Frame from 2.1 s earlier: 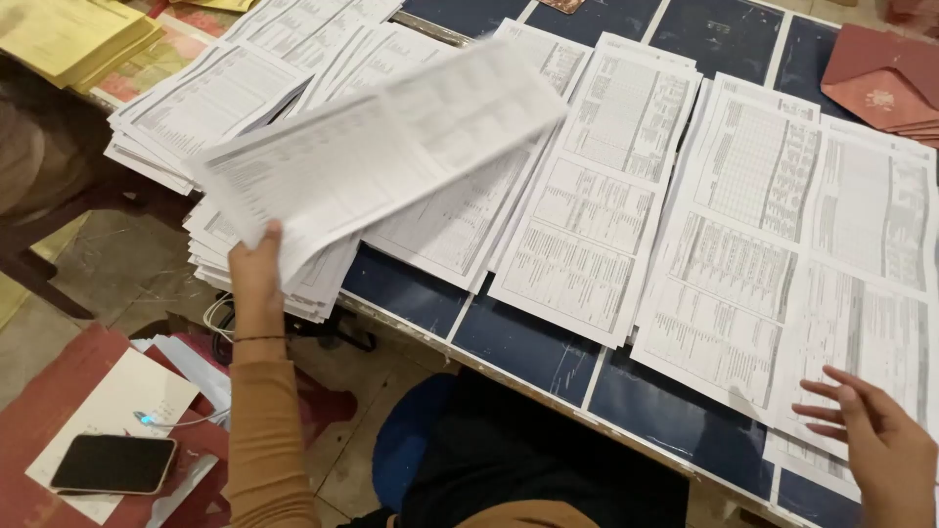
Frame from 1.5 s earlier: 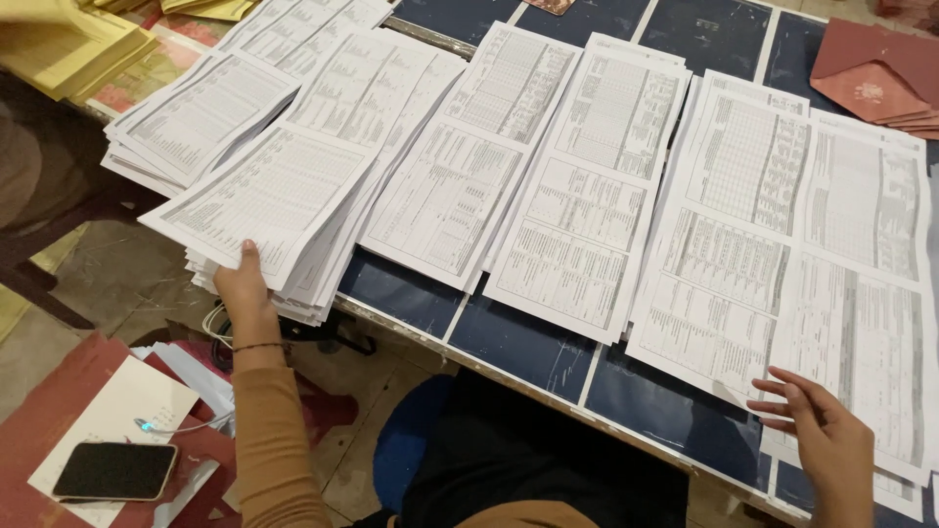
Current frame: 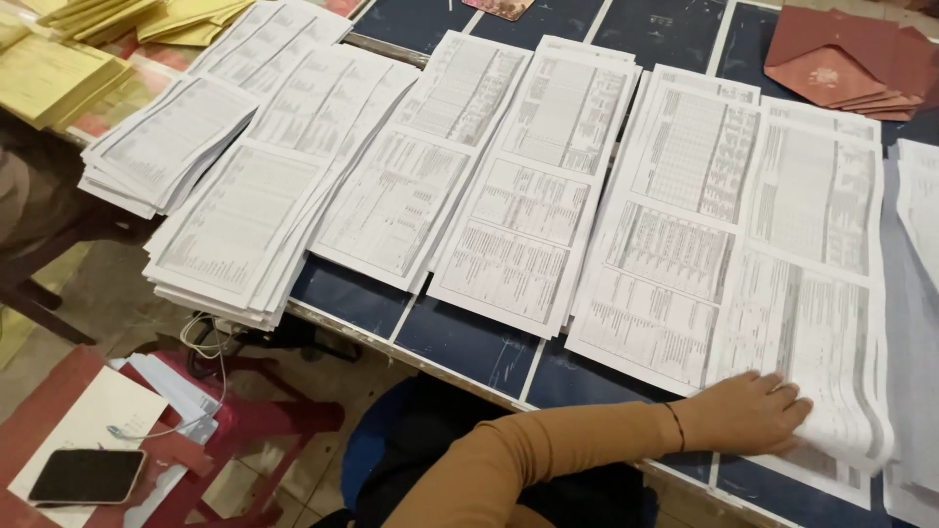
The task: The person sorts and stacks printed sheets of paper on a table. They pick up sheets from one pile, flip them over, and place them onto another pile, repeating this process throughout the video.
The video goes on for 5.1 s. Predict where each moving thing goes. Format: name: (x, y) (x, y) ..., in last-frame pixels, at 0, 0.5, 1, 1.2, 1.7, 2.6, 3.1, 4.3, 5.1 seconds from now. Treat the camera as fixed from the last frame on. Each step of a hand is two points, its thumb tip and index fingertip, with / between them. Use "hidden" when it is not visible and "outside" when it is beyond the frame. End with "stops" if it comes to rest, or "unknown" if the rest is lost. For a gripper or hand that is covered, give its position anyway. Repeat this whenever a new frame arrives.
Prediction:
set of long printed sheets: hidden hidden (937, 310) outside (868, 322) (880, 323) (784, 231) (704, 250) (714, 248)
left hand: (806, 446)/(805, 404) (783, 398)/(788, 417) (760, 403)/(766, 412) (786, 415)/(764, 424) (806, 417)/(816, 429) (589, 381)/(629, 330) (620, 346)/(621, 350) (499, 351)/(522, 278) (485, 270)/(471, 272)

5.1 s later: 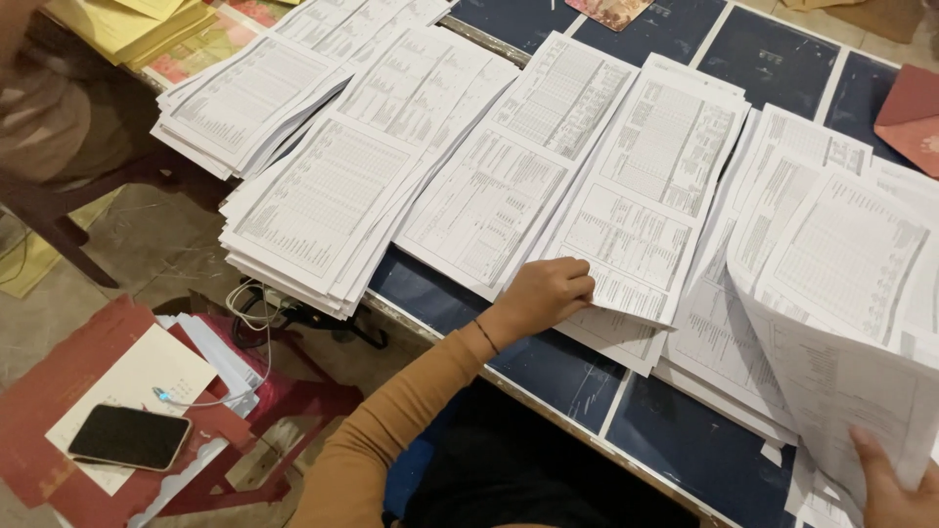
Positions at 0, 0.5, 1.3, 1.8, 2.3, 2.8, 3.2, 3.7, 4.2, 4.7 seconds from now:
set of long printed sheets: (833, 315) (826, 307) (797, 241) (680, 222) (676, 221) (656, 231) (656, 230) (662, 235) (734, 234) (690, 177)
left hand: (592, 297)/(580, 298) (576, 349)/(569, 323) (569, 313)/(574, 322) (569, 326)/(562, 322) (568, 345)/(570, 333) (568, 313)/(575, 317) (495, 264)/(510, 231) (455, 257)/(465, 252) (461, 214)/(444, 226) (533, 323)/(545, 316)
right hand: (855, 425)/(885, 430) (837, 425)/(860, 435) (787, 326)/(770, 286) (643, 314)/(627, 292) (646, 305)/(631, 289) (586, 358)/(591, 316) (645, 336)/(630, 318) (683, 355)/(679, 346) (808, 309)/(830, 312) (706, 271)/(706, 236)

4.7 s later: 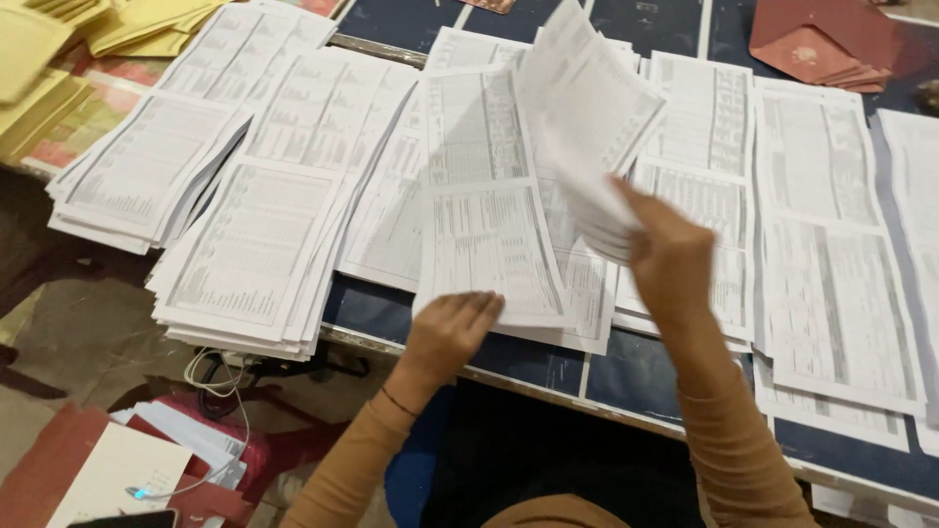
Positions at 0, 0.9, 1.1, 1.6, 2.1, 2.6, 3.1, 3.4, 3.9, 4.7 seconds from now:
set of long printed sheets: (584, 139) (547, 282) (630, 348) (668, 352) (731, 307) (722, 352) (683, 348) (581, 308) (328, 165) (282, 161)
left hand: (489, 313)/(498, 304) (572, 373)/(583, 354) (493, 317)/(515, 290) (492, 295)/(491, 302) (474, 304)/(464, 299) (481, 332)/(476, 317) (477, 320)/(458, 341) (423, 286)/(418, 296) (245, 257)/(225, 276) (200, 259)/(183, 258)
right hand: (620, 223)/(615, 190) (698, 386)/(689, 354) (849, 454)/(821, 401) outside/(910, 395) outside outside (876, 444)/(908, 414) (806, 363)/(801, 341) (794, 384)/(781, 363) (749, 382)/(737, 363)

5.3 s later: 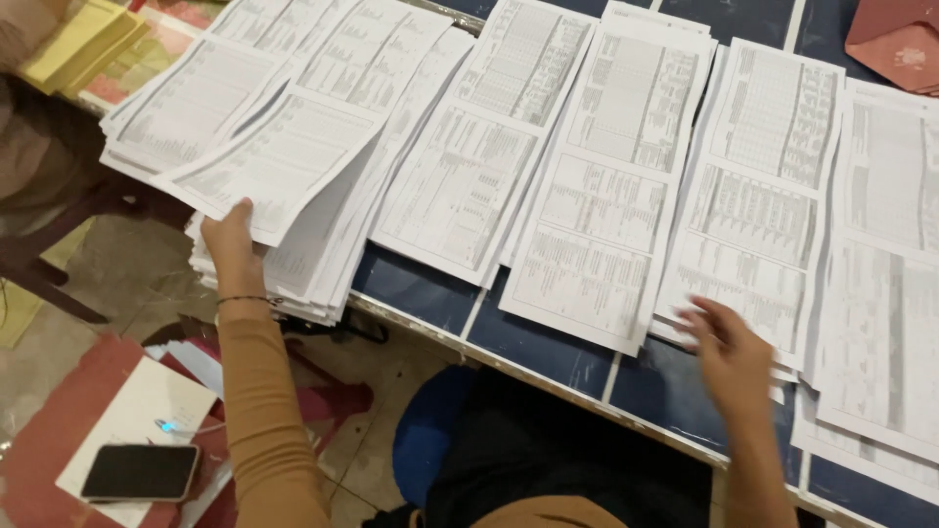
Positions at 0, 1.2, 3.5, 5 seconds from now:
set of long printed sheets: (326, 106) (324, 96) (394, 135) (394, 135)
left hand: (248, 202)/(233, 198) (254, 206)/(239, 201) (564, 241)/(566, 209) (866, 416)/(899, 412)
right hand: (693, 318)/(691, 301) (376, 161)/(372, 161) outside outside

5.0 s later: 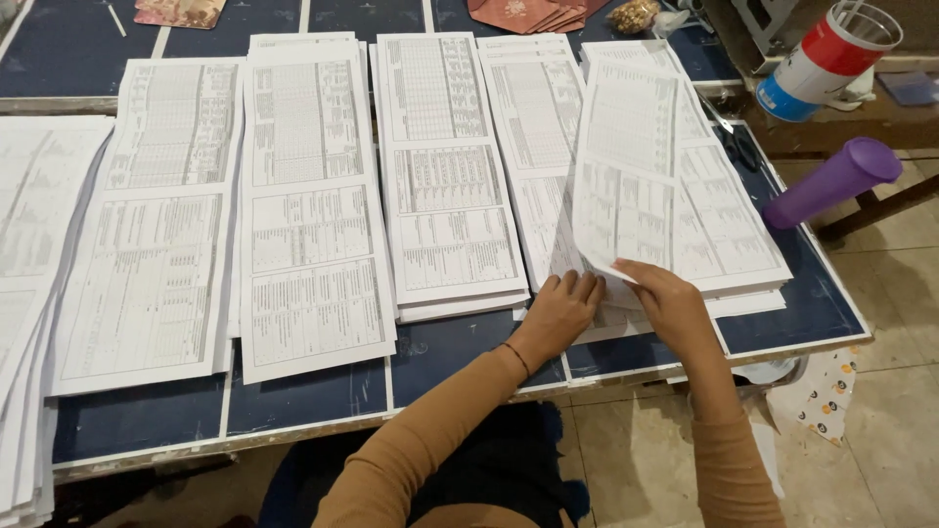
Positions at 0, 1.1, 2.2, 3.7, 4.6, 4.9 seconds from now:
set of long printed sheets: (628, 179) (601, 194) (598, 203) (480, 190) (345, 208) (350, 203)
left hand: (586, 296)/(598, 282) (585, 305)/(588, 305) (459, 303)/(468, 267) (331, 365)/(330, 329) (292, 343)/(302, 338) (244, 347)/(246, 335)
right hand: (632, 278)/(614, 268) (637, 299)/(616, 286) (666, 257)/(668, 249) (511, 278)/(494, 268) (345, 347)/(326, 322) (373, 332)/(343, 316)

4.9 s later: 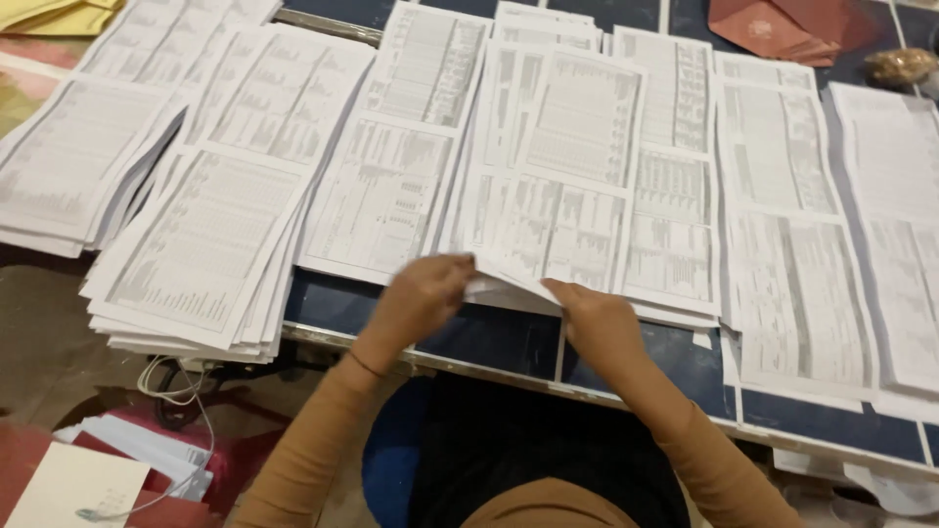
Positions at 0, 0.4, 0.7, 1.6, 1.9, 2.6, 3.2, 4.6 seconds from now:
set of long printed sheets: (560, 179) (569, 184) (585, 180) (520, 183) (514, 207) (590, 311) (621, 295) (624, 349)
left hand: (477, 280)/(482, 271) (381, 300)/(382, 253) (360, 270)/(366, 243) (481, 342)/(486, 336) (498, 338)/(502, 342) (438, 268)/(454, 259) (440, 225)/(447, 246) (415, 307)/(413, 305)
right hand: (572, 306)/(549, 282) (625, 279)/(619, 265) (664, 260)/(667, 260) (545, 284)/(515, 260) (535, 357)/(503, 316) (760, 386)/(754, 373) (804, 348)/(806, 338) (816, 381)/(809, 355)

